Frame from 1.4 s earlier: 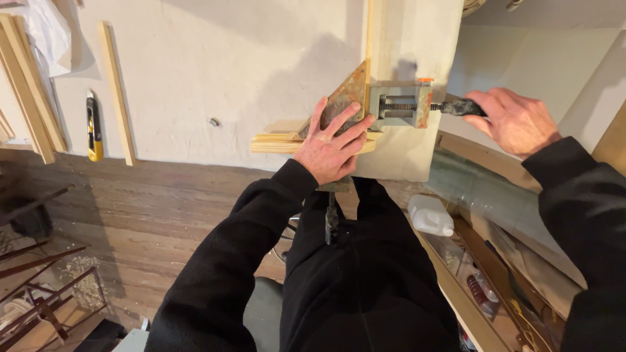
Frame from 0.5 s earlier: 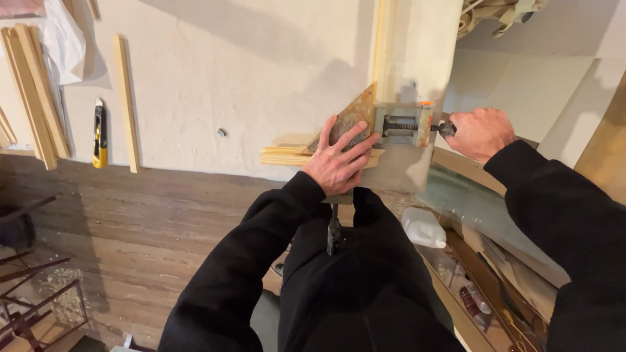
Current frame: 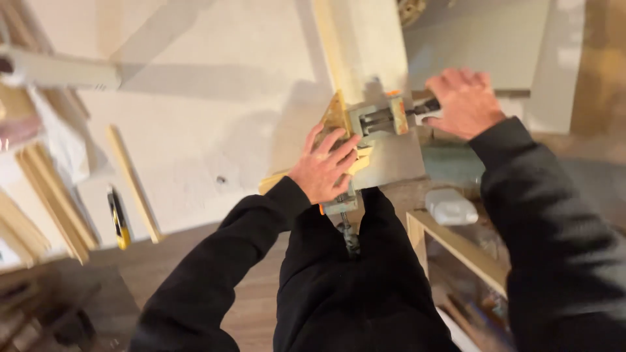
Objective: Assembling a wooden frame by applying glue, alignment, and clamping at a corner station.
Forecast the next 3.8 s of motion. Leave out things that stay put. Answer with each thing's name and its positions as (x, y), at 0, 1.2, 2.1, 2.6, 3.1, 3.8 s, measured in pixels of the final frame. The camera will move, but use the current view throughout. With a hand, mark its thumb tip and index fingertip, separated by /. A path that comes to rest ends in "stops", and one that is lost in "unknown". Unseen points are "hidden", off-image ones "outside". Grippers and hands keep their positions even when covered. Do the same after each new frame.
black clamp screw handle: (437, 104) (438, 86) hidden hidden hidden hidden
black clamp screw handle: (351, 242) (362, 221) (367, 225) stops
short wooden frame molding: (311, 172) (311, 172) (325, 155) (314, 156) (311, 158) (310, 159)
left hand: (347, 177)/(351, 152) (361, 154)/(370, 127) (283, 156)/(287, 146) (285, 155)/(292, 148) stops
right hand: (424, 119)/(435, 87) (352, 215)/(371, 216) (330, 170)/(365, 146) (332, 168)/(352, 148) stops

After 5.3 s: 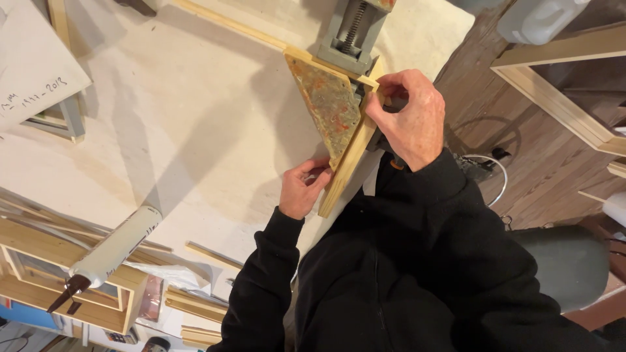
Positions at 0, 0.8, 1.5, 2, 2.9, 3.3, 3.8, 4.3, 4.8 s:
short wooden frame molding: (351, 154) (357, 157) (359, 160) (360, 158) (363, 152) (365, 157) (354, 165) (359, 157) (368, 157)
long wooden frame molding: (277, 44) (282, 43) (280, 48) (278, 50) (279, 58) (279, 58) (279, 55) (286, 54) (318, 60)
left hand: (330, 171)/(331, 159) (359, 138)/(367, 108) (366, 137)/(371, 106) (364, 138)/(368, 108) (365, 139)/(371, 93) (366, 140)/(370, 99) (364, 143)/(357, 111) (364, 142)/(365, 104) (371, 144)/(377, 99)
right hand: (373, 95)/(385, 84) (377, 92)/(388, 84) (378, 90)/(388, 85) (388, 79)/(389, 80) (391, 92)/(384, 84) (383, 88)/(384, 87) (382, 90)/(384, 85) (391, 94)/(394, 89) (489, 140)/(498, 139)

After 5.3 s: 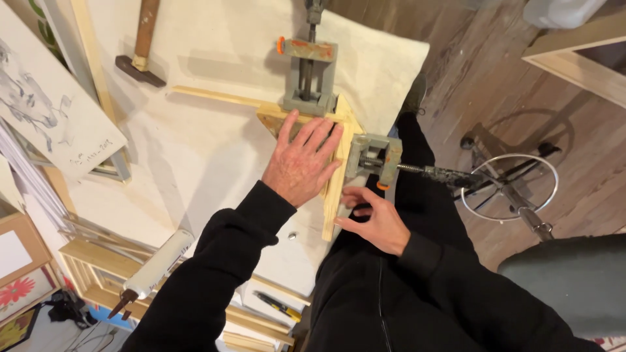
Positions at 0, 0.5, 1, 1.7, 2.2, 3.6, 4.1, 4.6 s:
black clamp screw handle: (454, 177) (454, 177) (454, 177) (449, 180) (451, 183) (432, 183) (438, 181) (444, 179)
short wooden frame molding: (337, 181) (337, 178) (337, 177) (329, 168) stops
left hand: (339, 161)/(337, 123) (340, 159)/(338, 122) (340, 157)/(339, 123) (342, 158)/(340, 125) (341, 160)/(340, 127) (352, 161)/(332, 120) (294, 114)/(286, 105) (326, 75)/(321, 74)
right hand: (340, 221)/(344, 192) (337, 210)/(340, 189) (344, 205)/(343, 187) (441, 189)/(443, 159) (449, 171)/(432, 199) (400, 191)/(419, 172) (366, 131)/(379, 121) (331, 97)/(340, 98)

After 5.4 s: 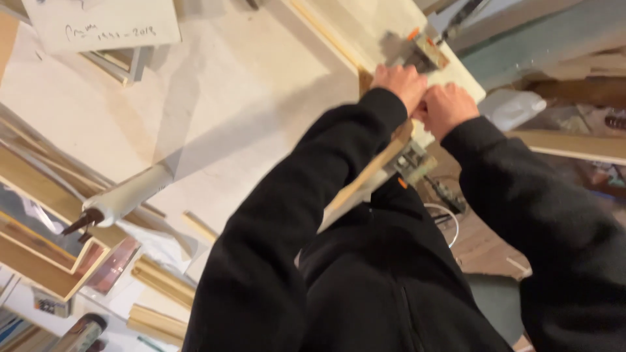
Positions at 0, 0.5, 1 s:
left hand: (413, 103)/(409, 97) (417, 110)/(421, 101) (451, 232)/(436, 240)
right hand: (410, 116)/(418, 120) (530, 123)/(525, 120) (486, 100)/(481, 82)

